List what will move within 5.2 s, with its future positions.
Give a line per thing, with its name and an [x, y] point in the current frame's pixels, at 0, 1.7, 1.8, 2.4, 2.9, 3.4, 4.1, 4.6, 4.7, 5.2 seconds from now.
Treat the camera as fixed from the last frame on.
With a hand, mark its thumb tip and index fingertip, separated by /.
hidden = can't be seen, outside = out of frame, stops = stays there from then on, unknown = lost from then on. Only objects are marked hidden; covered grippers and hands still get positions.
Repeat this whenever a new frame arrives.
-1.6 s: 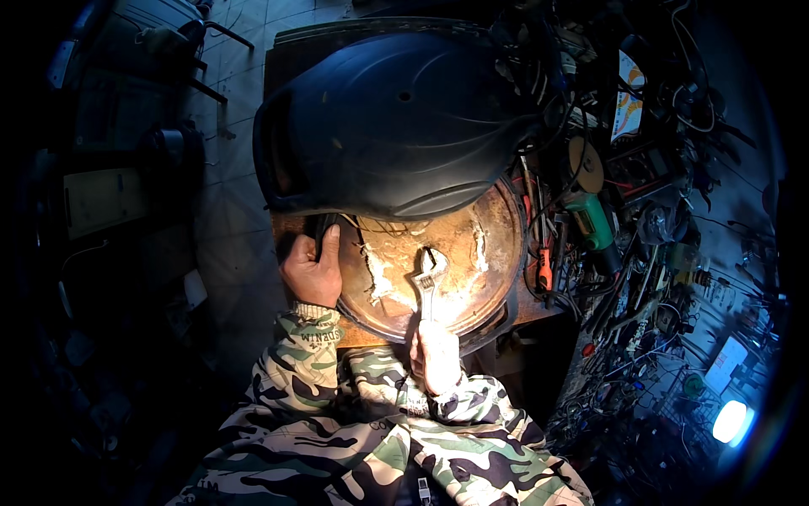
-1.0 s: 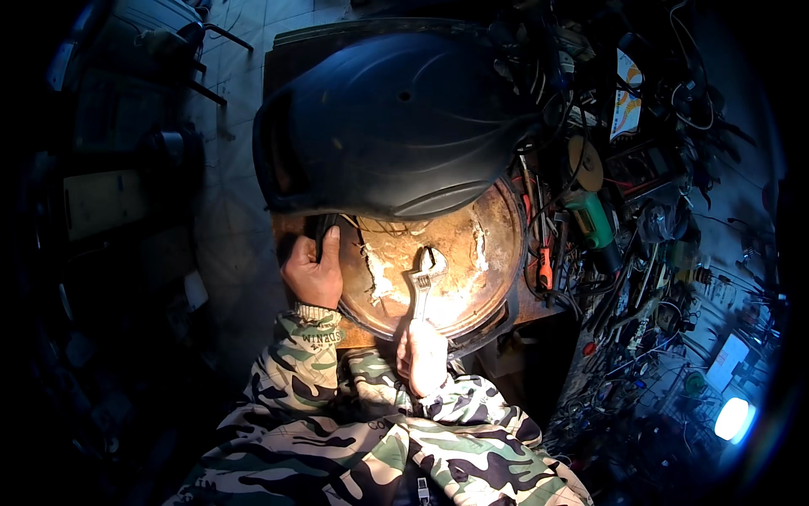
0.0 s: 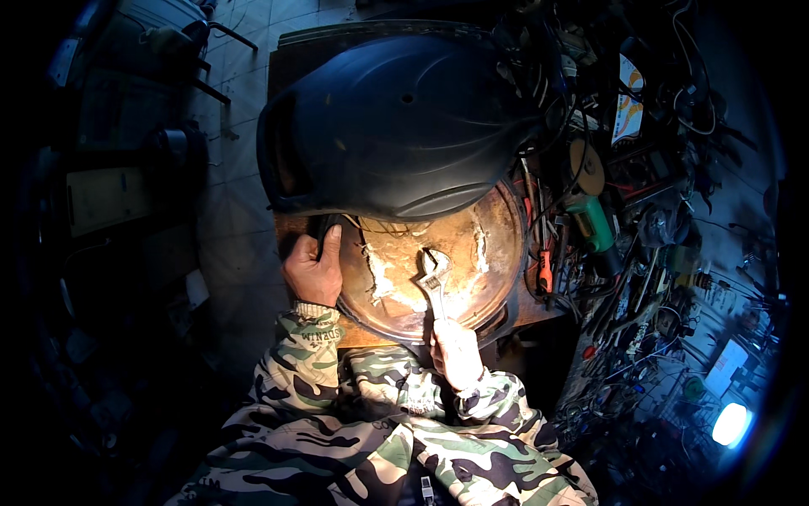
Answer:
right hand: [437, 322]/[434, 340] [431, 324]/[425, 343] [432, 324]/[427, 343] [438, 324]/[434, 341] [428, 325]/[421, 342] [417, 324]/[408, 344] [431, 324]/[425, 342] [440, 323]/[436, 342] [439, 322]/[435, 341] [424, 326]/[417, 340]

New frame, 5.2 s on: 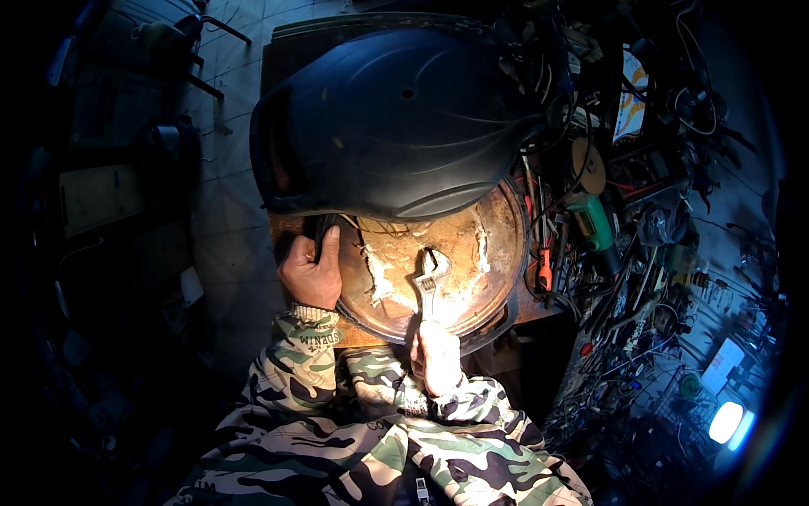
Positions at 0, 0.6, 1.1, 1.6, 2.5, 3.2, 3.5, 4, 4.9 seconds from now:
right hand: [423, 326]/[416, 340] [419, 323]/[410, 345] [431, 324]/[425, 343] [436, 323]/[432, 342] [417, 324]/[407, 346] [438, 323]/[434, 341] [434, 323]/[429, 342] [417, 324]/[408, 343] [423, 324]/[417, 344]

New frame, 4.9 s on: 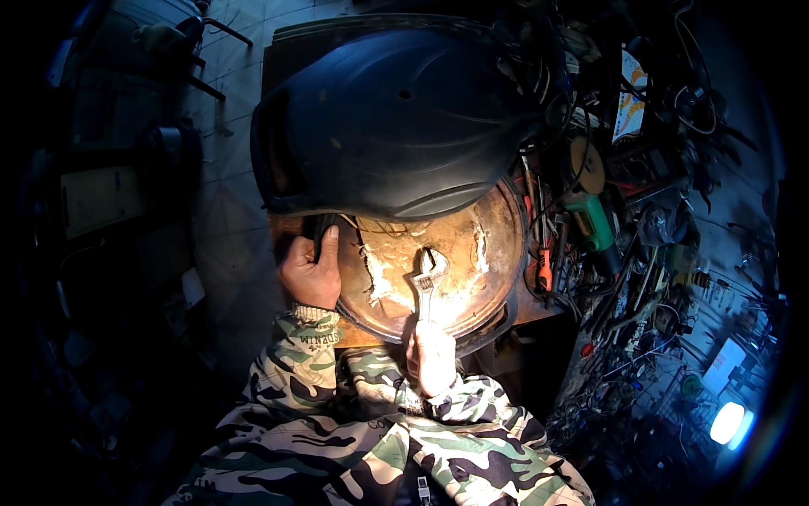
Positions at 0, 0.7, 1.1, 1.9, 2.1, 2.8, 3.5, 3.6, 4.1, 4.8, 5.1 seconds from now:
left hand: [331, 230]/[319, 259] [331, 229]/[319, 259] [330, 229]/[320, 258] [328, 239]/[315, 257] [332, 227]/[316, 239] [332, 219]/[314, 236] [332, 219]/[318, 242] stops

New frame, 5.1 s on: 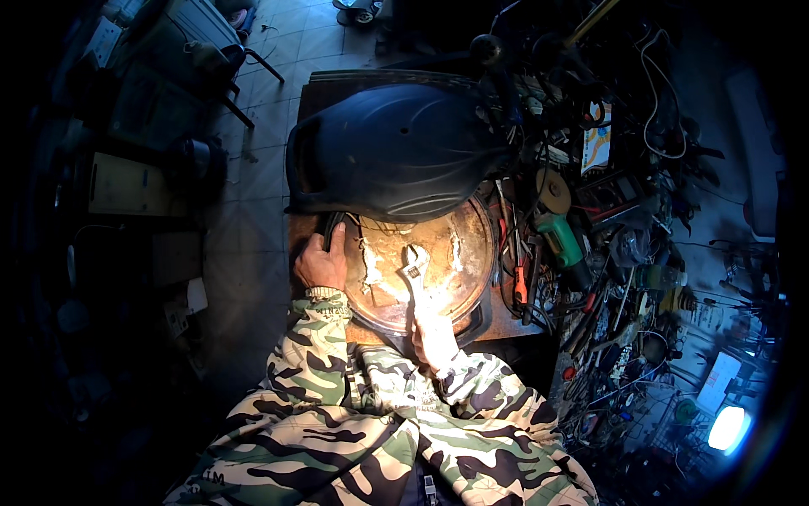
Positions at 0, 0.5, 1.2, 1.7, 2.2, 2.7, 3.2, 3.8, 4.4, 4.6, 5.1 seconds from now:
right hand: [418, 312]/[416, 327] [406, 311]/[403, 328] [413, 311]/[408, 331] [420, 312]/[419, 326] [403, 310]/[397, 326] [414, 312]/[410, 329] [419, 311]/[416, 326] [401, 310]/[394, 327] [420, 311]/[416, 327] [422, 312]/[419, 329] [408, 311]/[404, 328]

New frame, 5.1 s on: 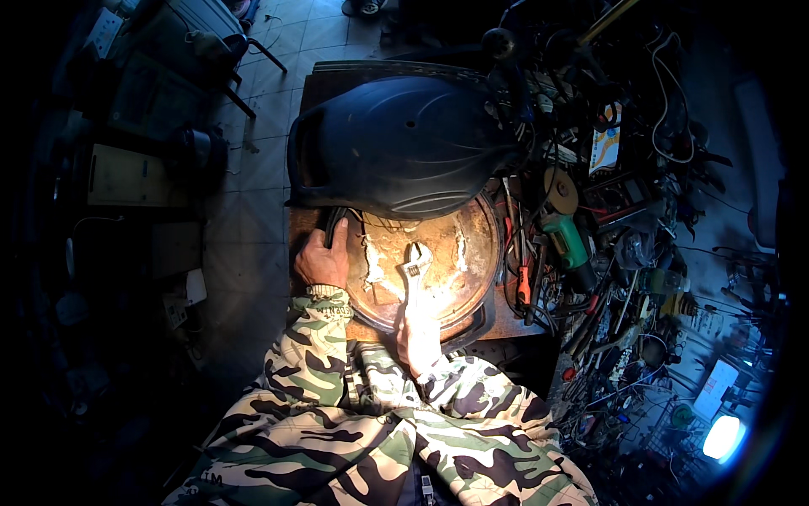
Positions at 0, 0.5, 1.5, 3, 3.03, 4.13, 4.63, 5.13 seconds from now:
silver adjustable wrench: [415, 283] [417, 284] [414, 283] [415, 284] [413, 284] [415, 316] [410, 296] [420, 286]
left hand: [344, 221]/[329, 241] [343, 220]/[328, 242] [344, 220]/[330, 241] [342, 221]/[328, 243] [342, 221]/[328, 243] [320, 219]/[309, 252] [327, 220]/[311, 250] [342, 221]/[324, 249]
right hand: [408, 309]/[404, 326] [412, 309]/[409, 327] [405, 309]/[399, 325] [409, 311]/[403, 326] [408, 311]/[401, 326] [418, 342]/[412, 348] [415, 321]/[413, 331] [420, 314]/[416, 325]

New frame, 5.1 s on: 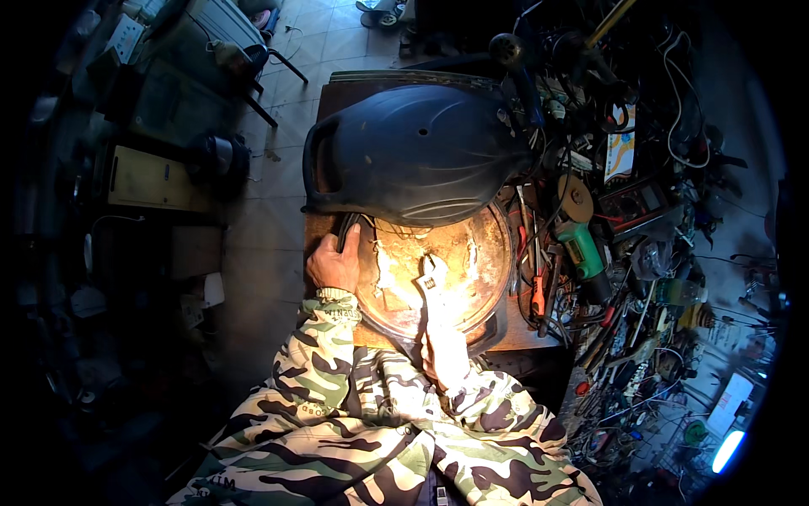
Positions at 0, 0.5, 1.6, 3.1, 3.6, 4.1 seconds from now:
right hand: [431, 323]/[427, 334] [432, 323]/[426, 337] [416, 317]/[410, 335] [425, 322]/[420, 338] [425, 322]/[420, 340] [441, 321]/[438, 336]

